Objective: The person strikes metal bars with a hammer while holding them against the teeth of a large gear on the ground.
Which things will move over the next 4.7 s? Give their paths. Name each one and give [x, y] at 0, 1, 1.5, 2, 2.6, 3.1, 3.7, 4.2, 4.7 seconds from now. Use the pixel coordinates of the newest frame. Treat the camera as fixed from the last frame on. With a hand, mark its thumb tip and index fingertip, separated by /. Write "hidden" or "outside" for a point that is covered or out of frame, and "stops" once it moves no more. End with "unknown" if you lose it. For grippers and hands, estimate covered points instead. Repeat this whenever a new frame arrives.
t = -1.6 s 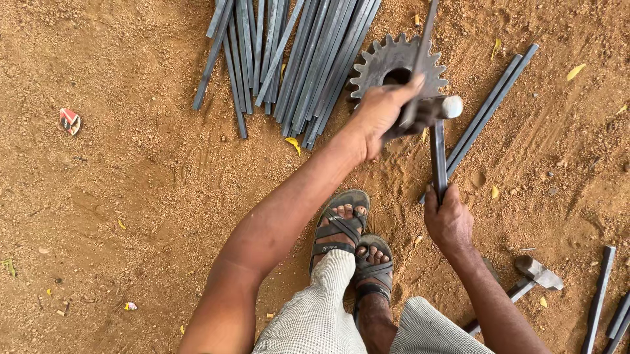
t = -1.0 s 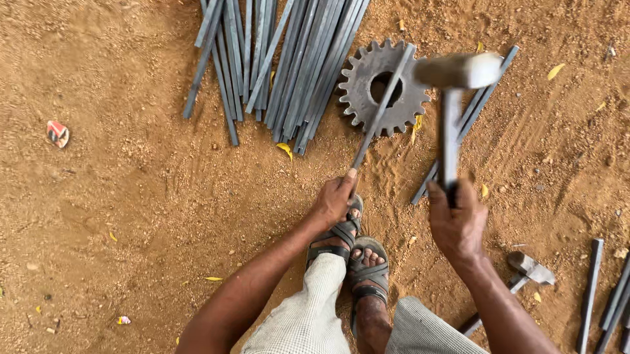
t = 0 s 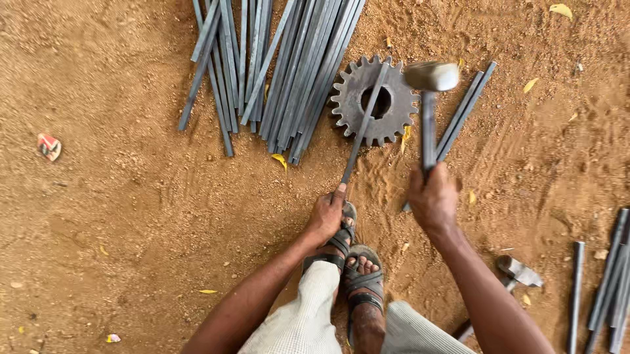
square metal bar: [364, 124] [391, 72] [381, 80] [376, 78] [369, 112] [365, 114] [369, 113] [393, 79] [391, 77]
hammer with dark metal handle: [428, 120] [415, 139] [408, 142] [407, 138] [487, 134] [453, 108] [414, 144] stops
left hand: [341, 186]/[346, 208] [375, 72]/[400, 105] [378, 92]/[401, 102] [371, 89]/[394, 96] [337, 175]/[341, 187] [334, 176]/[338, 189] [343, 168]/[355, 175] [386, 89]/[410, 98] [381, 84]/[405, 96]
right hand: [417, 165]/[418, 176] [410, 178]/[417, 184] [402, 180]/[410, 187] [400, 176]/[407, 183] [436, 174]/[438, 180] [434, 162]/[440, 170] [409, 182]/[418, 189] [408, 179]/[416, 186] [406, 179]/[413, 185]

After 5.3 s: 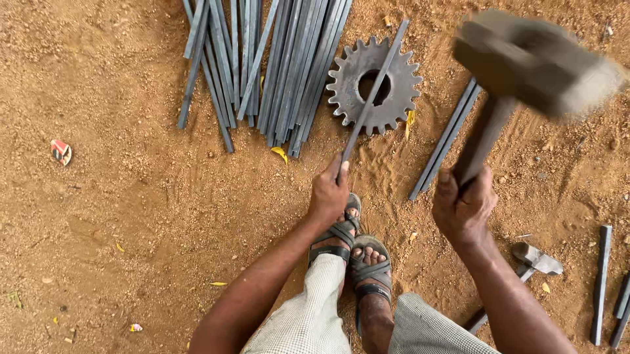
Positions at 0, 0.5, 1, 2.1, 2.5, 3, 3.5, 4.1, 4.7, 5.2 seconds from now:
square metal bar: [371, 98] [366, 112] [365, 123] [394, 55] [381, 63] [362, 123] [302, 61] [359, 95] [377, 46] [368, 60]
hammer with dark metal handle: [494, 116] [497, 98] [451, 116] [411, 133] [407, 136] [406, 133] [402, 134] [400, 132] stops
left hand: [343, 170]/[338, 154] [342, 187]/[339, 167] [345, 190]/[342, 175] [381, 67]/[404, 74] [367, 72]/[394, 75] [332, 180]/[329, 180] [267, 42]/[309, 64] [356, 111]/[361, 123] [368, 69]/[386, 79] [364, 82]/[373, 96]
right hand: [447, 173]/[450, 176] [459, 157]/[467, 166] [437, 169]/[443, 178] [412, 170]/[421, 179] [407, 172]/[415, 180] [411, 176]/[416, 184] [407, 175]/[412, 181] [403, 174]/[408, 182] [402, 168]/[408, 176] [398, 169]/[407, 176]

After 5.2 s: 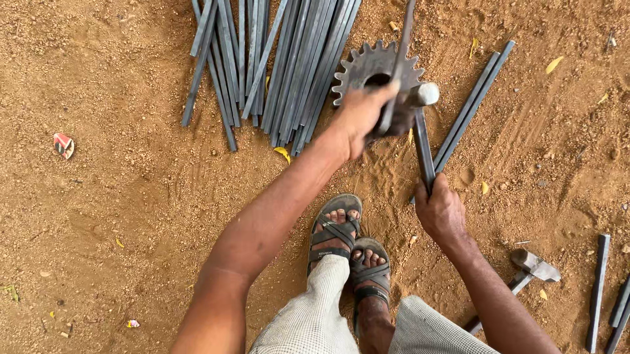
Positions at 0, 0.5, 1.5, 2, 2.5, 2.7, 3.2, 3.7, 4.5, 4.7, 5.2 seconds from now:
square metal bar: [400, 61] [385, 86] [383, 87] [389, 76] [394, 59] [391, 64] [382, 77] [374, 102] [374, 97] [380, 85] [382, 65]
hammer with dark metal handle: [421, 138] [434, 121] [437, 125] [426, 137] [421, 132] [420, 133] [420, 133] [493, 105] [411, 141] stops
left hand: [394, 86]/[402, 102] [357, 150]/[363, 167] [356, 158]/[361, 177] [374, 133]/[383, 147] [379, 55]/[399, 86] [374, 50]/[399, 82] [365, 129]/[369, 140] [350, 166]/[351, 189] [356, 154]/[368, 167] [371, 111]/[383, 126] [371, 64]/[382, 98]
right hand: [421, 183]/[430, 190] [429, 182]/[436, 192] [431, 159]/[434, 171] [424, 181]/[432, 188] [418, 176]/[427, 184] [415, 176]/[424, 182] [415, 178]/[424, 183] [458, 175]/[457, 180] [412, 181]/[421, 188] [410, 178]/[418, 185] [407, 175]/[417, 182]

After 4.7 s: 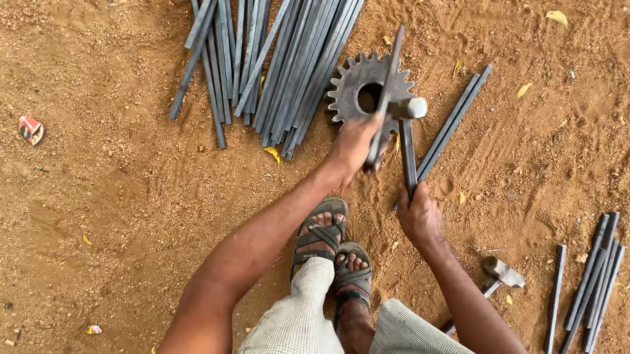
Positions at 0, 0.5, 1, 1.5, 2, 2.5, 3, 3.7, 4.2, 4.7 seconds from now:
square metal bar: [387, 90] [392, 71] [387, 71] [381, 80] [347, 127] [345, 133] [345, 136] [381, 98] [406, 69] [379, 92]
hammer with dark metal handle: [408, 148] [406, 148] [405, 146] [407, 146] [424, 134] [418, 124] [607, 170] [418, 147] [418, 146] [421, 138]
left hand: [377, 116]/[387, 131] [381, 70]/[390, 103] [381, 68]/[383, 105] [359, 123]/[371, 130] [304, 188]/[298, 167] [302, 191]/[299, 169] [301, 199]/[294, 176] [355, 158]/[359, 155] [399, 76]/[415, 97] [347, 145]/[349, 148]
right hand: [405, 185]/[411, 192] [402, 183]/[410, 190] [401, 184]/[409, 190] [404, 186]/[411, 193] [422, 188]/[426, 197] [430, 160]/[433, 173] [494, 146]/[479, 154] [415, 188]/[422, 194] [413, 187]/[420, 196] [418, 180]/[424, 188]

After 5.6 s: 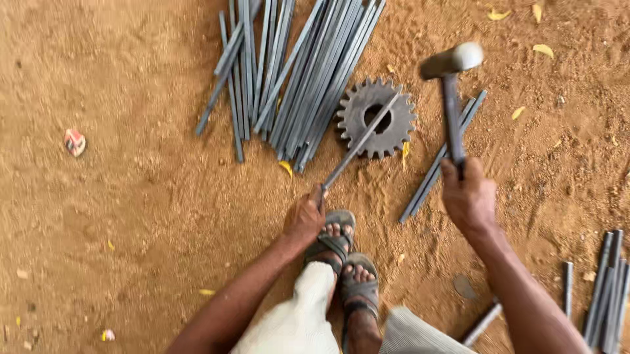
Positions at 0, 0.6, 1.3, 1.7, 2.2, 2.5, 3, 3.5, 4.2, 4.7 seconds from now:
square metal bar: [357, 145] [357, 149] [398, 94] [399, 85] [386, 101] [378, 118] [376, 122] [376, 128] [378, 127] [396, 93]
hammer with dark metal handle: [451, 110] [430, 133] [414, 150] [415, 150] [414, 150] [413, 148] [574, 193] [507, 104] [414, 154] [413, 154]
left hand: [325, 203]/[318, 185] [323, 202]/[317, 186] [392, 107]/[408, 115] [391, 90]/[410, 101] [365, 142]/[372, 149] [354, 168]/[355, 176] [356, 171]/[359, 187] [353, 178]/[357, 197] [358, 173]/[366, 188] [392, 97]/[407, 117]
right hand: [446, 165]/[453, 177] [431, 175]/[437, 185] [412, 185]/[417, 192] [410, 185]/[418, 194] [411, 186]/[419, 194] [411, 186]/[419, 196] [530, 175]/[513, 173] [475, 160]/[476, 168] [413, 186]/[420, 196] [410, 187]/[416, 195]

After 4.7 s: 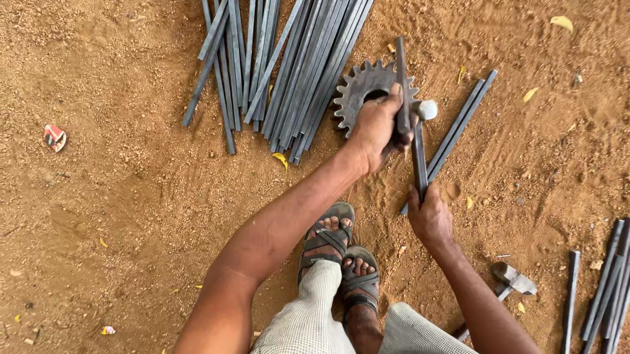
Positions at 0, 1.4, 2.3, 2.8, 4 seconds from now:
square metal bar: [402, 84] [385, 90] [377, 117] [375, 124] [395, 77]
hammer with dark metal handle: [418, 150] [419, 145] [511, 105] [431, 129] [414, 152]
left hand: [397, 89]/[414, 113] [360, 151]/[363, 162] [351, 173]/[355, 196] [351, 178]/[357, 199] [379, 79]/[401, 103]
right hand: [415, 187]/[422, 195] [417, 189]/[425, 198] [471, 170]/[473, 176] [424, 174]/[429, 183] [411, 186]/[418, 192]

